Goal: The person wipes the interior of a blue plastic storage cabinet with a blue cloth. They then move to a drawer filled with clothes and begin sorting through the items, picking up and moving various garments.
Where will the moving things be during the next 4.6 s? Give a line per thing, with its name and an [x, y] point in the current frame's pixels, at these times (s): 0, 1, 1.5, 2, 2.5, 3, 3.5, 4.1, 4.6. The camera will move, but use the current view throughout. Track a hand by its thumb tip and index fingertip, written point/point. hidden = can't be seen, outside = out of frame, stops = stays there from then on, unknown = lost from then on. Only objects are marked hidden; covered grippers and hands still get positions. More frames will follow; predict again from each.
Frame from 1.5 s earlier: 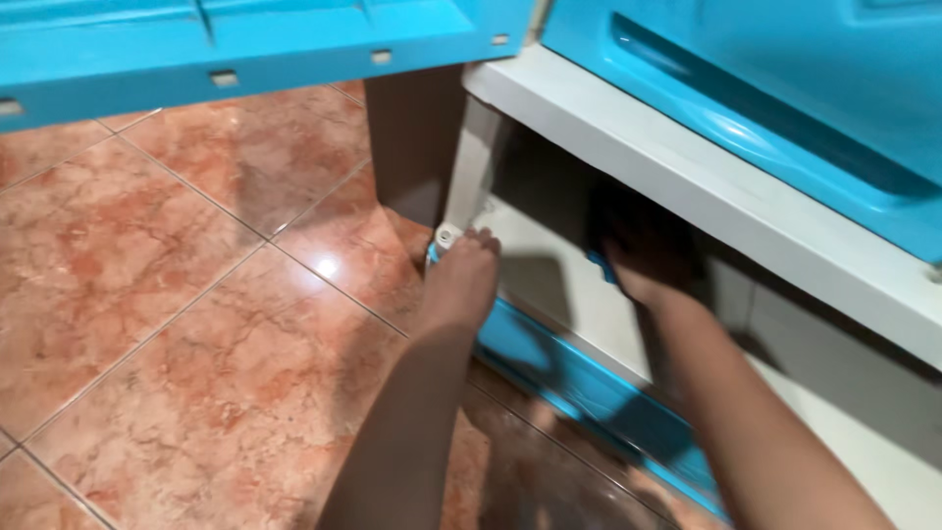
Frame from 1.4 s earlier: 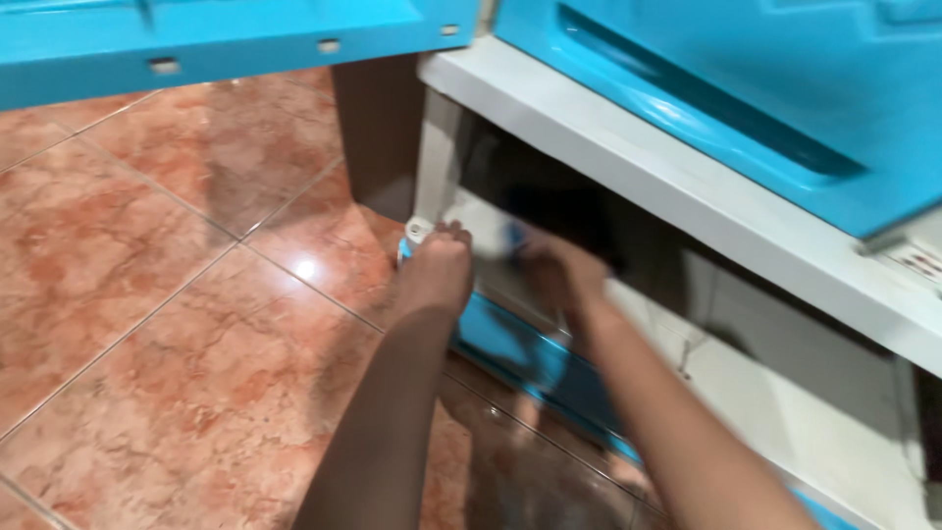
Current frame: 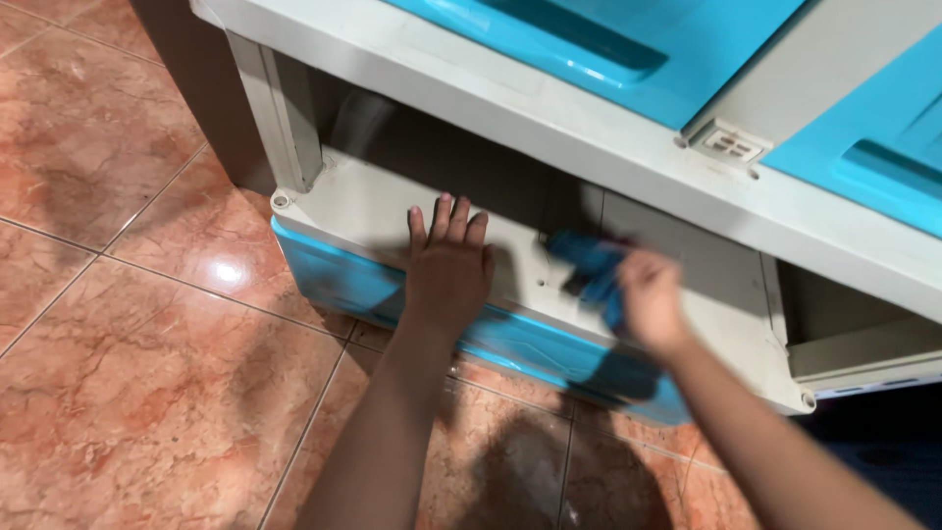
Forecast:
blue cloth: [592, 268] [591, 264] [593, 280] [639, 264] [588, 242] [704, 285] [709, 292] [750, 309] [752, 271]
left hand: [490, 248]/[480, 214] [518, 253]/[517, 219] [517, 256]/[516, 223] [520, 258]/[518, 221] [513, 252]/[507, 215] [522, 255]/[510, 215] [538, 258]/[520, 221] [595, 273]/[586, 224] [596, 263]/[582, 213]
right hand: [616, 269]/[605, 258] [570, 287]/[572, 266] [574, 297]/[578, 280] [605, 274]/[606, 252] [575, 261]/[586, 213] [697, 317]/[694, 272] [668, 321]/[668, 282] [722, 308]/[766, 284] [737, 273]/[778, 253]

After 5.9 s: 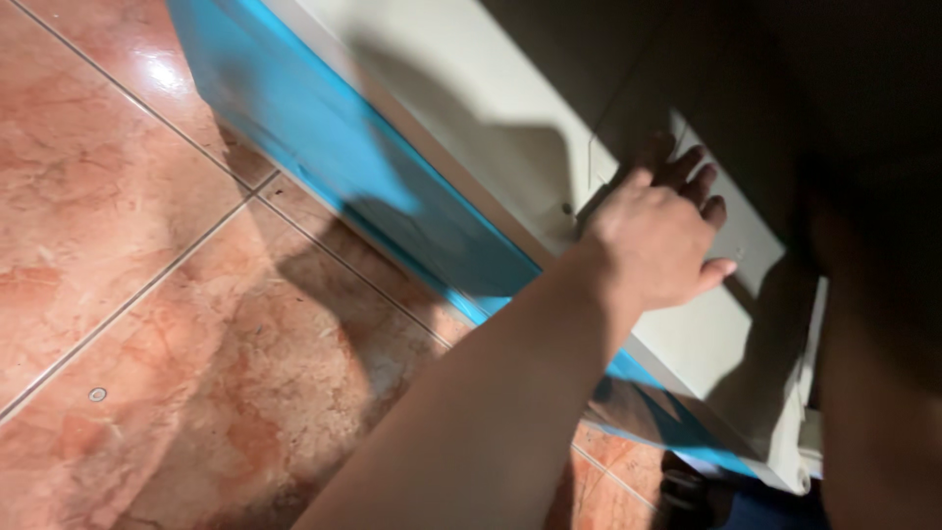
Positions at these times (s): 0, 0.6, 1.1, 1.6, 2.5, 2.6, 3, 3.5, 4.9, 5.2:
blue cloth: hidden [749, 286] [692, 244] [700, 288] [663, 277] [670, 263] [764, 249] [719, 234] [640, 132] [612, 153]
left hand: [722, 270]/[705, 206] [722, 242]/[723, 199] [654, 201]/[663, 147] [653, 201]/[653, 153] [637, 177]/[609, 127] [638, 181]/[609, 116] [629, 175]/[588, 124] [649, 166]/[616, 88] [607, 88]/[589, 5] [543, 59]/outside
right hand: [822, 190]/[843, 197] [724, 324]/[737, 276] [676, 279]/[667, 255] [695, 304]/[693, 267] [663, 301]/[679, 241] [669, 294]/[687, 237] [762, 240]/[778, 232] [698, 244]/[714, 193] [611, 135]/[614, 114] [597, 151]/[588, 118]

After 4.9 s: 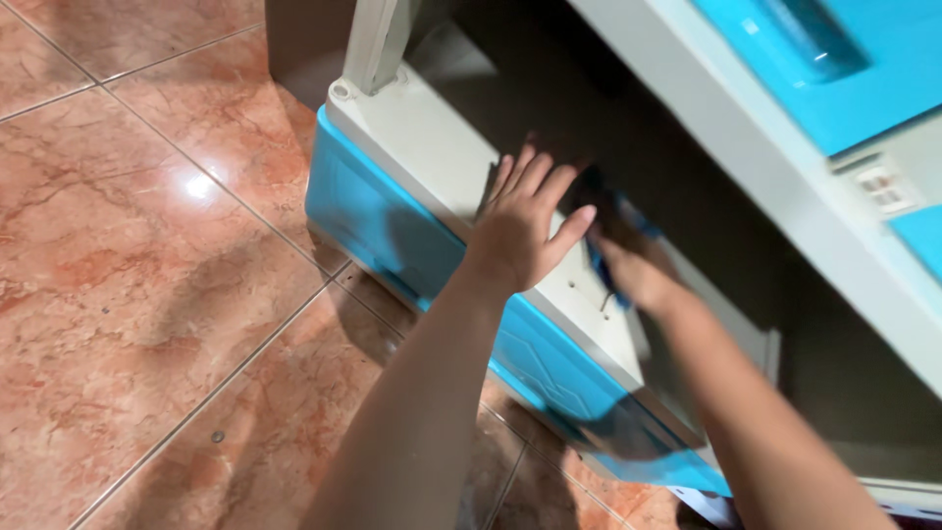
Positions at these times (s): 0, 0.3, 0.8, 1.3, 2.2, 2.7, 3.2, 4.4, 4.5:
blue cloth: [615, 228] [597, 243] [571, 221] [551, 204] [524, 166] hidden hidden [472, 189] [438, 157]
left hand: [587, 213]/[572, 169] [548, 199]/[530, 146] [522, 168]/[495, 105] [478, 125]/[457, 80] [475, 139]/[459, 89] [479, 137]/[460, 89] [479, 139]/[465, 76] [328, 116]/[315, 60] [305, 110]/[291, 56]
right hand: [595, 232]/[596, 215] [586, 243]/[578, 220] [549, 209]/[551, 176] [540, 202]/[542, 164] [520, 165]/[525, 128] [589, 99]/[605, 84] [506, 103]/[511, 86] [446, 241]/[440, 167] [404, 206]/[398, 128]

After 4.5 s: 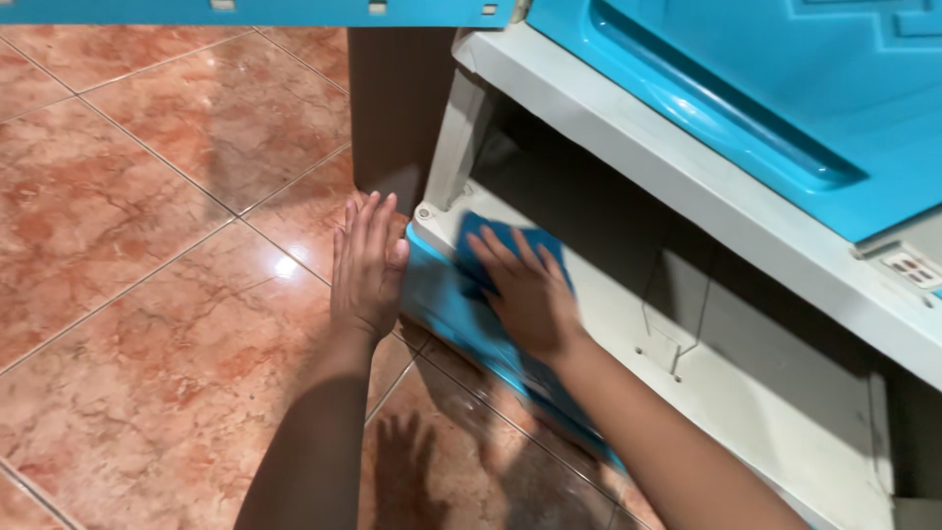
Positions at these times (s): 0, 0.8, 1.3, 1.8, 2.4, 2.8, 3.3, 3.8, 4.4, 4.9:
blue cloth: [508, 253] [443, 224] [504, 271] [564, 291] [763, 443] [826, 491] [734, 369] [699, 178] [730, 218] outside
left hand: [408, 241]/[391, 197] [401, 243]/[381, 201] [440, 255]/[423, 207] [542, 282]/[537, 228] [661, 356]/[667, 301] [688, 386]/[705, 335] [683, 304]/[685, 278] [478, 182]/[480, 170] [568, 190]/[574, 162] [766, 345]/[807, 331]
right hand: [483, 296]/[474, 236] [415, 245]/[404, 201] [491, 302]/[475, 251] [531, 333]/[541, 269] [750, 499]/[753, 411] outside/[834, 477] [752, 407]/[776, 352] [644, 206]/[698, 108] [710, 232]/[713, 156] outside

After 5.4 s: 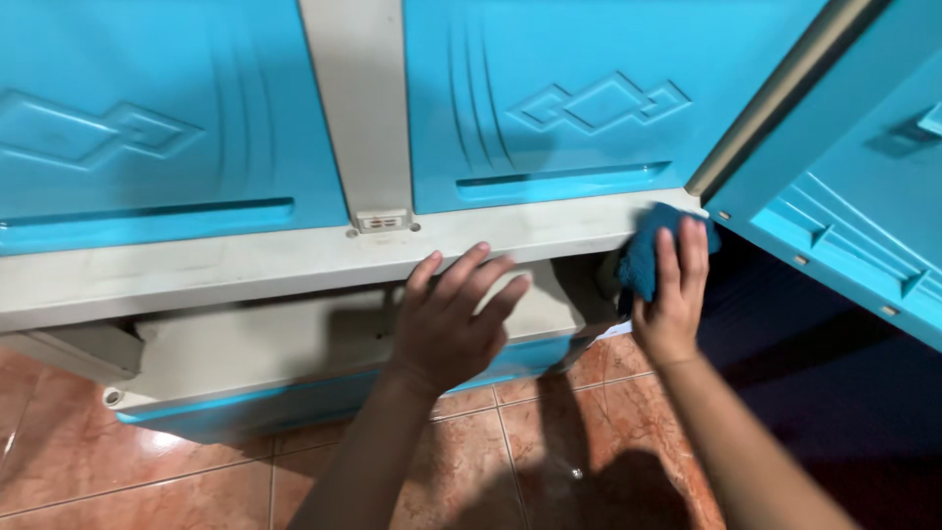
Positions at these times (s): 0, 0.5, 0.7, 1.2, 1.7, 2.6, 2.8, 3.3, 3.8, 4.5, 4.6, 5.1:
blue cloth: [656, 247] [656, 258] [625, 290] [651, 258] [658, 258] [599, 315] [504, 338] [255, 395] outside [50, 348] [79, 352] [26, 339]
left hand: [492, 305]/[523, 275] [503, 323]/[524, 304] [501, 333]/[516, 310] [487, 341]/[493, 315] [450, 358]/[453, 324] [407, 351]/[391, 314] [414, 353]/[399, 324] [246, 374]/[227, 367] [12, 337]/outside [73, 327]/[19, 334] [98, 336]/[47, 343] [39, 315]/outside
right hand: [649, 281]/[657, 235] [643, 280]/[685, 239] [620, 309]/[640, 263] [644, 267]/[675, 250] [655, 250]/[702, 229] [600, 328]/[617, 299] [516, 349]/[524, 314] [370, 340]/[354, 315] [324, 382]/[293, 350] stops

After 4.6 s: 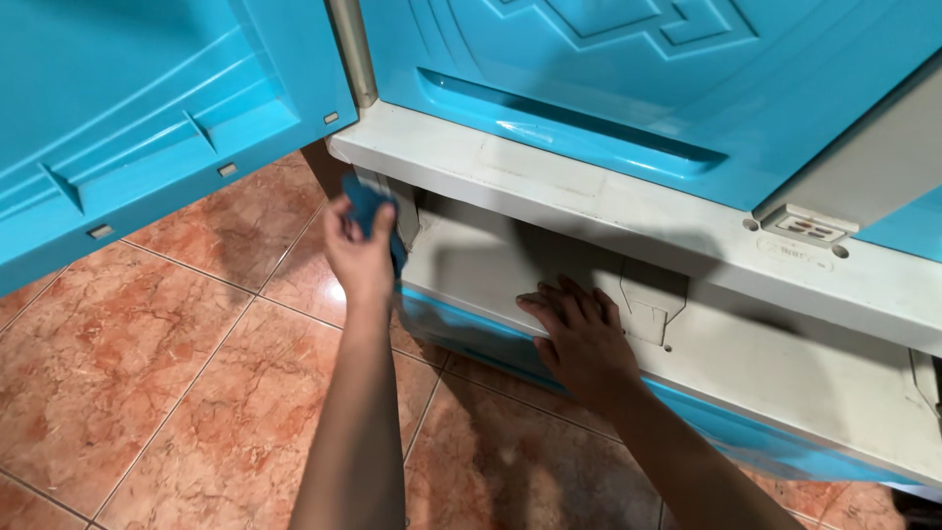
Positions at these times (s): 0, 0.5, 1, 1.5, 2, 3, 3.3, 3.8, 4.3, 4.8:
blue cloth: [374, 215] [356, 189] [384, 254] [377, 209] [396, 257] [398, 279] [477, 300] [572, 359] [558, 324] [546, 277]
left hand: [392, 209]/[357, 197] [373, 173]/[341, 164] [403, 250]/[369, 249] [377, 227]/[366, 193] [394, 277]/[392, 248] [411, 289]/[399, 277] [483, 319]/[465, 288] [567, 325]/[568, 327] [474, 290]/[460, 251] [423, 259]/[392, 235]
right hand: [538, 343]/[525, 301] [538, 339]/[523, 294] [540, 346]/[526, 304] [540, 342]/[523, 299] [539, 343]/[523, 297] [538, 342]/[524, 298] [543, 354]/[527, 301] [589, 335]/[587, 317] [590, 327]/[586, 289] [506, 291]/[526, 244]

